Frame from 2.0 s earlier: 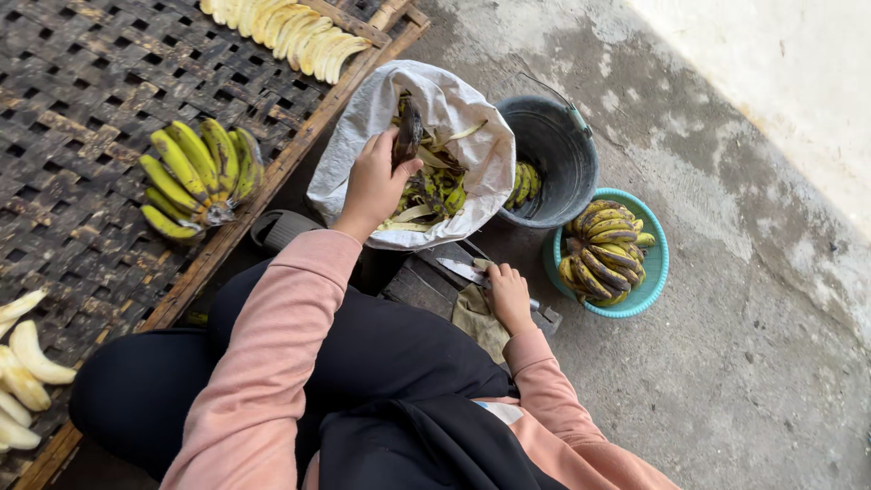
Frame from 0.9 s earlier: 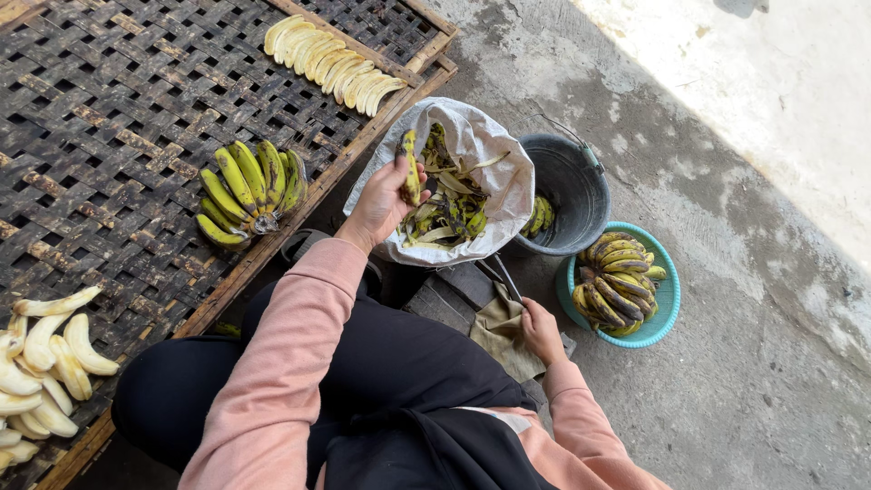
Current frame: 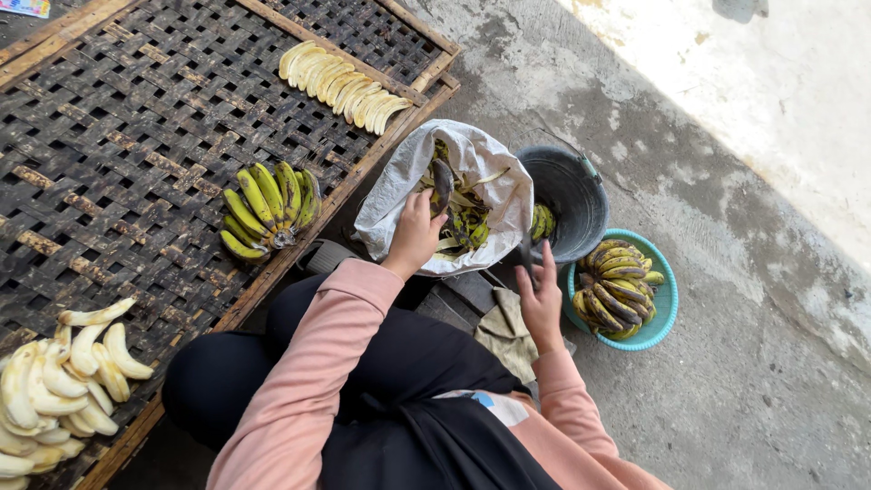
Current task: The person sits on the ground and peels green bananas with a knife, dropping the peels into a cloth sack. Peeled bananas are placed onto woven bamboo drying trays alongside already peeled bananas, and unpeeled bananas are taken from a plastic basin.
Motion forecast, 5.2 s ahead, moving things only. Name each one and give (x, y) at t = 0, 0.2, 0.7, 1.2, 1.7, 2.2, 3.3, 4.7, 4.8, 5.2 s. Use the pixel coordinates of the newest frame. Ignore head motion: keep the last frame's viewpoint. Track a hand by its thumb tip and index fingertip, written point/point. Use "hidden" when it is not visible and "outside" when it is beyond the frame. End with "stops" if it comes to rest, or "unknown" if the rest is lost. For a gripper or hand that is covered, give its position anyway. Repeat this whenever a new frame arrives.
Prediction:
kitchen knife: (531, 259) (475, 239) (439, 193) (437, 182) (460, 171) (455, 178) (466, 158) (471, 168) (441, 171) (402, 153)
dark-skinned banana: (440, 185) (438, 178) (436, 161) (439, 159) (439, 161) (434, 160) (434, 176) (401, 159) (400, 156) (398, 148)
left hand: (444, 215)/(433, 190) (439, 207)/(428, 182) (429, 195)/(422, 176) (425, 194)/(424, 175) (434, 179)/(437, 156) (440, 168)/(446, 161) (431, 169)/(438, 162) (381, 138)/(406, 134) (378, 138)/(402, 132) (383, 135)/(400, 123)
right hand: (518, 270)/(548, 241) (486, 235)/(485, 209) (442, 207)/(447, 180) (441, 198)/(441, 179) (473, 172)/(449, 184) (470, 176)/(444, 182) (445, 178)/(446, 179) (471, 181)/(477, 158) (453, 186)/(451, 161) (418, 177)/(414, 148)

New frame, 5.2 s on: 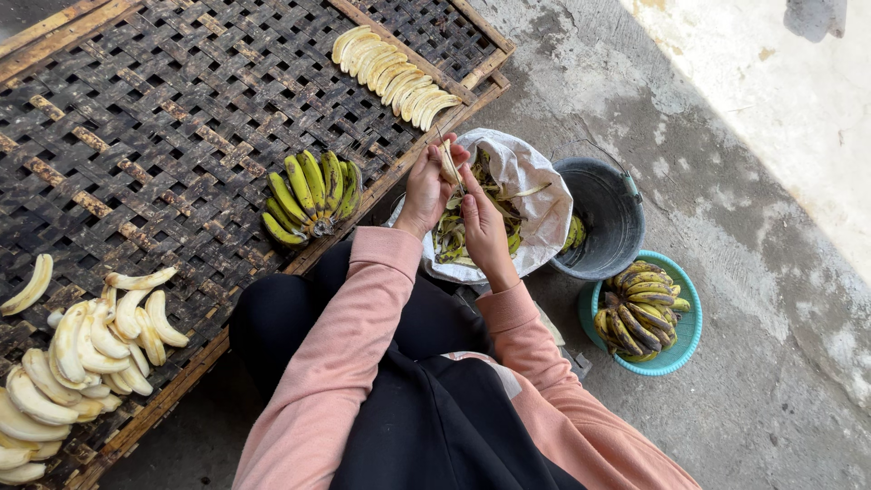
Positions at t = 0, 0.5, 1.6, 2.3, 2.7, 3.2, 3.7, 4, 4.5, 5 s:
kitchen knife: (453, 170) (455, 174) (469, 143) (495, 140) (545, 170) (597, 207) (569, 224) (573, 222) (528, 205) (586, 223)
dark-skinned banana: (448, 161) (452, 160) (357, 118) (71, 416) (97, 433) stops
bunch of green bananas: (312, 196) (312, 196) (312, 196) (312, 196) (297, 183) (304, 171) (319, 160) (233, 196) (271, 168) (354, 177)
green banana: hidden hidden hidden hidden hidden (294, 141) (232, 159) (288, 144) (317, 139) (330, 120)
left hand: (434, 146)/(452, 136) (437, 145)/(460, 137) (348, 106)/(357, 91) (40, 355)/outside (374, 185)/(351, 140) (316, 147)/(299, 136) (255, 163)/(229, 142) (298, 149)/(303, 137) (313, 143)/(313, 127) (335, 128)/(314, 107)
right hand: (465, 195)/(465, 166) (463, 196)/(464, 168) (490, 145)/(476, 120) (510, 137)/(503, 126) (560, 170)/(553, 160) (609, 212)/(606, 200) (557, 226)/(554, 223) (559, 227)/(560, 221) (515, 228)/(526, 211) (550, 235)/(582, 236)

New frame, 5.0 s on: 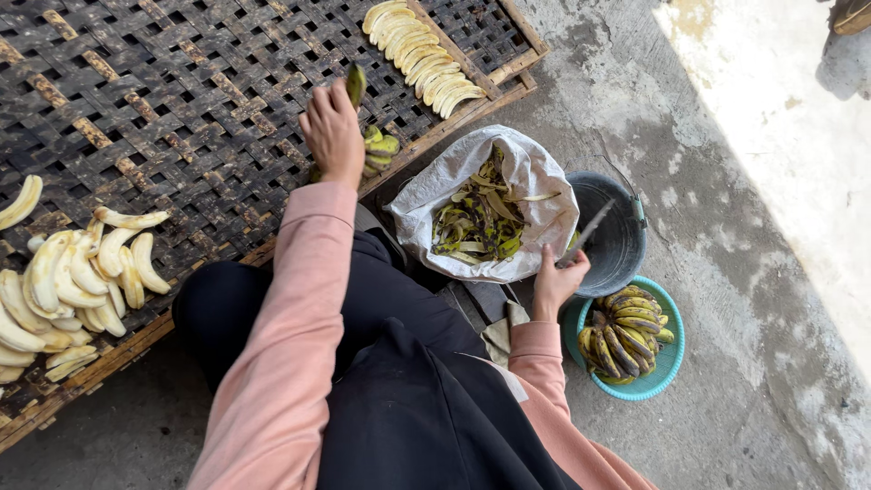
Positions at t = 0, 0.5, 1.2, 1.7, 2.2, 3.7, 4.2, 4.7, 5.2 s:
kitchen knife: (582, 238) (575, 240) (585, 227) (627, 258) (583, 267) (548, 190) (551, 206) (547, 172) (554, 179)
bunch of green bananas: (365, 152) (347, 153) (351, 174) stops
green banana: (351, 93) (386, 101) (432, 112) (451, 127) (503, 243) (511, 191) (478, 146) (506, 183) (488, 182)
white sack of peels: (485, 204) (485, 202) (487, 189) (530, 184) (520, 193) (509, 204) stops
left hand: (354, 102)/(337, 76) (325, 74)/(278, 36) (449, 134)/(426, 119) (470, 155)/(458, 141) (485, 238)/(501, 229) (504, 202)/(523, 185) (468, 149)/(471, 127) (488, 173)/(506, 171) (489, 166)/(503, 163)
right hand: (546, 244)/(577, 250) (544, 248)/(565, 247) (559, 223)/(566, 223) (620, 231)/(618, 232) (575, 264)/(584, 252) (565, 203)/(532, 205) (560, 208)/(553, 212) (518, 188)/(515, 187) (534, 183)/(527, 180)

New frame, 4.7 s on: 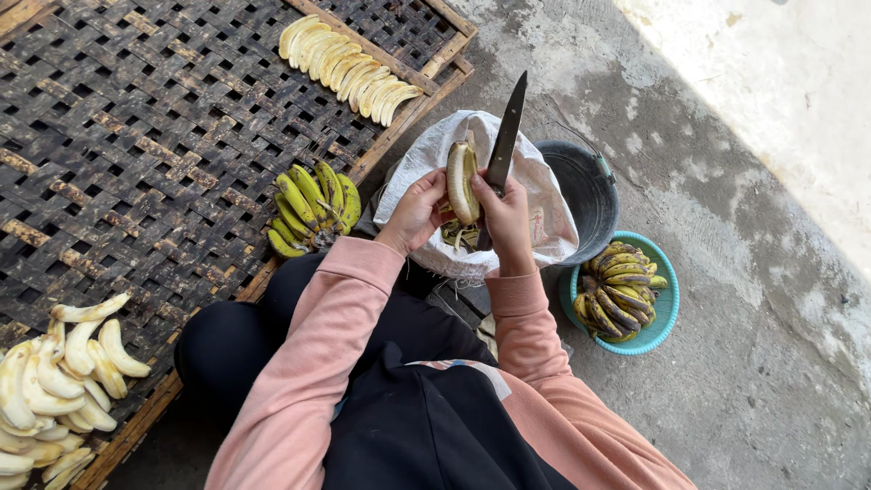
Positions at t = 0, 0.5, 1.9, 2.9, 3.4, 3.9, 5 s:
kitchen knife: (501, 158) (510, 163) (385, 198) (371, 156) (425, 124) (449, 143) (483, 157)
bunch of green bananas: (312, 208) (312, 208) (312, 208) (312, 208) (312, 208) (335, 197) (259, 95)
green banana: (461, 181) (443, 184) (367, 164) (382, 177) (188, 155) (15, 305) (15, 305)
left hand: (442, 173)/(460, 167) (442, 166)/(455, 159) (339, 131)/(361, 129) (368, 148)/(378, 142) (228, 157)/(203, 154) (342, 196)/(308, 156) (306, 82)/(303, 81)
right hand: (476, 182)/(473, 180) (491, 173)/(483, 170) (400, 222)/(393, 188) (383, 189)/(375, 153) (437, 158)/(457, 108) (445, 175)/(456, 146) (479, 175)/(481, 142)

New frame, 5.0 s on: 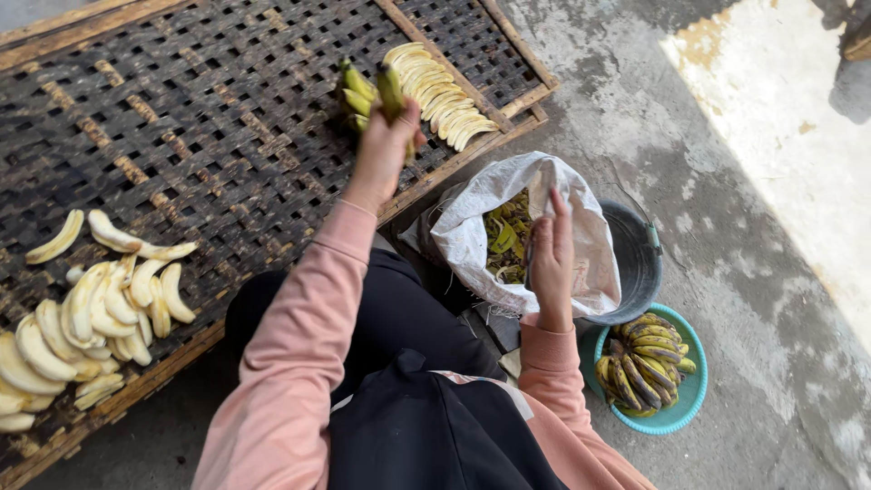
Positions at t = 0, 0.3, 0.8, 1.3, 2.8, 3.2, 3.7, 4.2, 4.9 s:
kitchen knife: (551, 204) (528, 176) (563, 183) (561, 204) (533, 223) (547, 219) (605, 213) (606, 201) (661, 223)
bunch of green bananas: (367, 106) (362, 124) stops
green banana: (392, 98) (508, 160) (536, 195) (515, 185) (501, 201) (506, 199) (521, 179) (536, 210) (500, 204)
left hand: (413, 104)/(408, 103) (512, 175)/(501, 149) (531, 201)/(540, 178) (515, 190)/(521, 166) (501, 197)/(509, 196) (508, 201)/(516, 194) (507, 190)/(520, 182) (518, 203)/(525, 202) (517, 210)/(517, 177)
right hand: (543, 220)/(552, 190) (529, 206)/(556, 168) (558, 206)/(564, 195) (581, 203)/(549, 215) (511, 238)/(532, 221) (536, 213)/(537, 210) (579, 223)/(573, 216) (570, 207)/(564, 210) (627, 214)/(620, 218)

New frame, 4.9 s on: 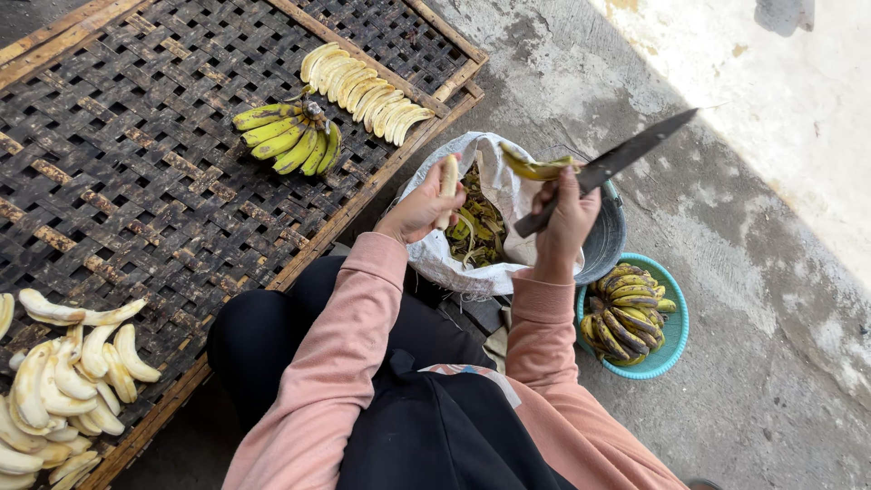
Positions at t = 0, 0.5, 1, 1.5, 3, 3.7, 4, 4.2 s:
kitchen knife: (602, 171) (427, 211) (409, 206) (406, 180) (207, 80) (337, 76) (312, 76) (280, 101)
bunch of green bananas: (288, 135) (288, 135) (288, 135) (288, 135) (265, 99) (268, 97) (246, 107) (205, 103)
green banana: (448, 185) (403, 175) (396, 171) (416, 185) (35, 259) (52, 269) stops
green banana: hidden hidden hidden hidden hidden (295, 73) (276, 96) (254, 126)
left hand: (463, 188)/(458, 155) (373, 152)/(399, 139) (358, 143)/(378, 140) (392, 151)/(401, 151) outside (133, 166)/(115, 159) (226, 153)/(165, 105) (257, 147)/(223, 117)
right hand: (568, 170)/(562, 175) (441, 233)/(436, 199) (428, 229)/(419, 196) (428, 212)/(420, 186) (210, 102)/(216, 80) (322, 49)/(316, 55) (302, 79)/(287, 74) (266, 126)/(266, 119)

